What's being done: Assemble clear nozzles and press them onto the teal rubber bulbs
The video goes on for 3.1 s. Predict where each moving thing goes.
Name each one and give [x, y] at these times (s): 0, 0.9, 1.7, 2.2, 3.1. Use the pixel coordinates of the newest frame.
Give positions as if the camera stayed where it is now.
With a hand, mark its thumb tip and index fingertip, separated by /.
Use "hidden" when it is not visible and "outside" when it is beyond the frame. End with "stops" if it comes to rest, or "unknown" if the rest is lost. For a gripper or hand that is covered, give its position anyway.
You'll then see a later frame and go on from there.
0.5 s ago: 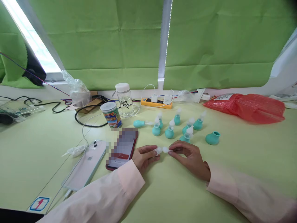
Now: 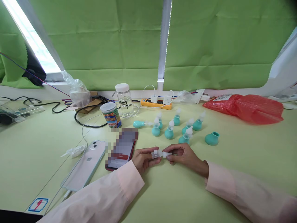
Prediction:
clear plastic nozzle base: [156, 154] [157, 165] [161, 174] [159, 170] [157, 165]
translucent white nozzle tip: [166, 155] [163, 163] [164, 173] [162, 169] [160, 165]
left hand: [157, 156]/[158, 149] [156, 149]/[155, 173] [159, 163]/[158, 176] unknown
right hand: [167, 158]/[165, 153] [168, 169]/[165, 165] [169, 177]/[165, 184] [166, 177]/[167, 173] [160, 168]/[161, 164]

